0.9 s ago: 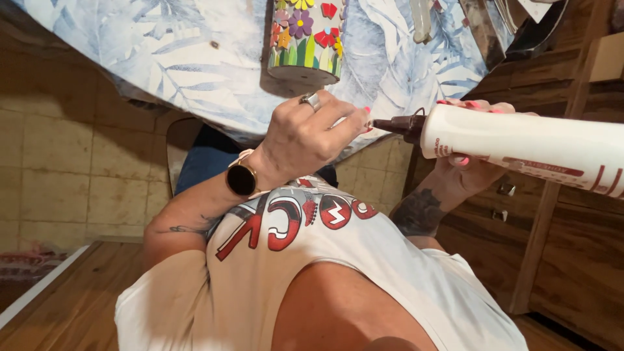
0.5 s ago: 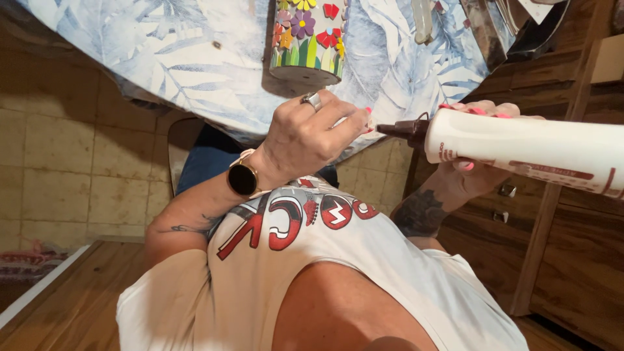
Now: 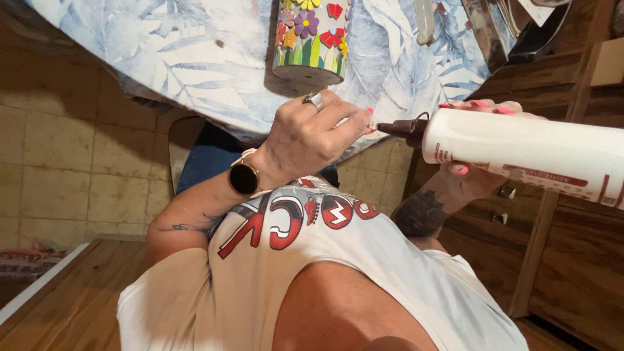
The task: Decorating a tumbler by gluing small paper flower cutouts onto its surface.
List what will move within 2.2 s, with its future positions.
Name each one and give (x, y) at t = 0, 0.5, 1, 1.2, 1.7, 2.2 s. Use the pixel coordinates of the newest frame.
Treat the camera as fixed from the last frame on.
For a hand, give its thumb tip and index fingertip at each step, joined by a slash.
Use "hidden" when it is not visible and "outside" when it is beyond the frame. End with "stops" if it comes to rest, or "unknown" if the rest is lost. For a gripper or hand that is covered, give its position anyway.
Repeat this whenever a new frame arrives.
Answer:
white glue bottle with brown nozzle: (519, 148) (516, 145) (517, 147) (517, 148) (515, 147) (454, 32)
left hand: (361, 108)/(358, 116) (363, 113)/(363, 112) (357, 109)/(366, 111) (363, 111)/(361, 115) (361, 110)/(359, 115) (362, 140)/(361, 132)
right hand: (458, 169)/(502, 115) (483, 158)/(500, 115) (466, 157)/(502, 116) (466, 159)/(502, 118) (454, 157)/(508, 118) (433, 71)/(463, 53)

